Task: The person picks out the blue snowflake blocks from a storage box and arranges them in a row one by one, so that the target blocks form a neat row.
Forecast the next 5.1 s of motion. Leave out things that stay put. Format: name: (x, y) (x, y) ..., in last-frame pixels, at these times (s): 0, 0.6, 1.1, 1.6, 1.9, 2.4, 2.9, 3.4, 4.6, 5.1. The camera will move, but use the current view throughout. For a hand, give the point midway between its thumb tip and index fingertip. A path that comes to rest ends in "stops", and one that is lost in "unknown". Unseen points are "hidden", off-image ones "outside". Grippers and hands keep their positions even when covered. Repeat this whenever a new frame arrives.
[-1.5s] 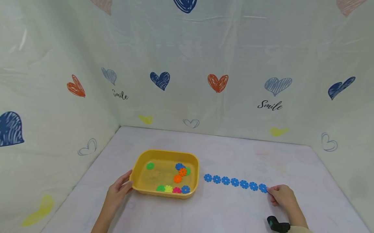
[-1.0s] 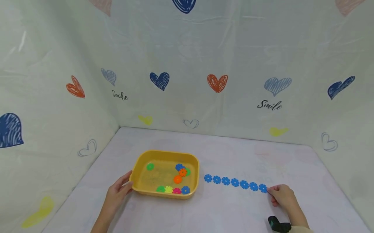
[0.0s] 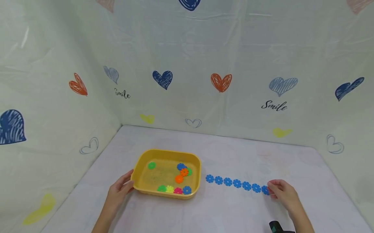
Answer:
blue snowflake block: (187, 190) (187, 190) (187, 190) (187, 190) (187, 190) (187, 190) (187, 191) (180, 189) (174, 181) (190, 174)
right hand: (269, 184) (232, 172) (203, 171) (186, 174) (180, 179) (179, 186) (183, 189) (178, 190) (173, 181) (192, 175)

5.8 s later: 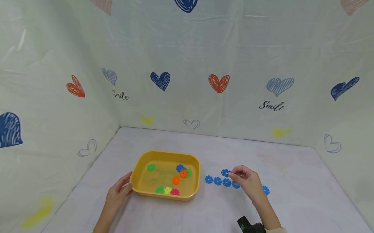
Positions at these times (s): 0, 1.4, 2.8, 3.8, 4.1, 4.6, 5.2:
blue snowflake block: (226, 173) (277, 191) stops
right hand: (229, 175) (281, 194) (281, 196) (277, 179) (254, 169) (209, 169) (180, 170)

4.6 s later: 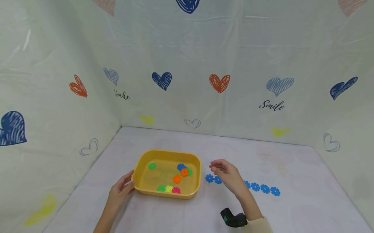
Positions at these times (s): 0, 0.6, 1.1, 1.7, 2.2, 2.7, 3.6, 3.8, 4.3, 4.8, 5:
blue snowflake block: (184, 168) hidden hidden hidden (179, 174) (179, 174) (186, 170) (196, 171) (228, 174) (254, 181) (265, 185)
right hand: (210, 168) (181, 169) (178, 166) (176, 173) (175, 177) (175, 177) (184, 169) (194, 169) (227, 173) (255, 180) (265, 183)

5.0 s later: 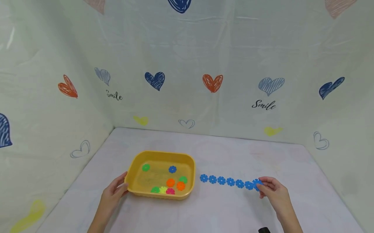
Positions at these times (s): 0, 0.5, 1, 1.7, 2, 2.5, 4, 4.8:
blue snowflake block: (258, 184) (276, 189) stops
right hand: (258, 182) (279, 190) (283, 191) (283, 194) (282, 195) (285, 193) (192, 170) (169, 169)

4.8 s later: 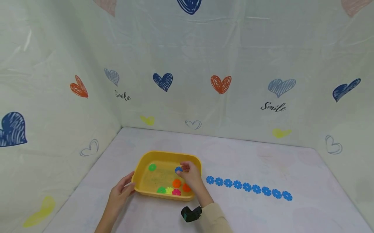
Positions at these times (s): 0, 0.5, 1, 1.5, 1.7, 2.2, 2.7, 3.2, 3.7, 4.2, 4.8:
blue snowflake block: (179, 170) (179, 170) (179, 170) (179, 170) (179, 171) (178, 172) (177, 169) (212, 171) (263, 180) (297, 195) hidden
right hand: (176, 170) (178, 171) (177, 172) (176, 172) (176, 173) (176, 174) (177, 170) (214, 171) (267, 180) (304, 195) unknown

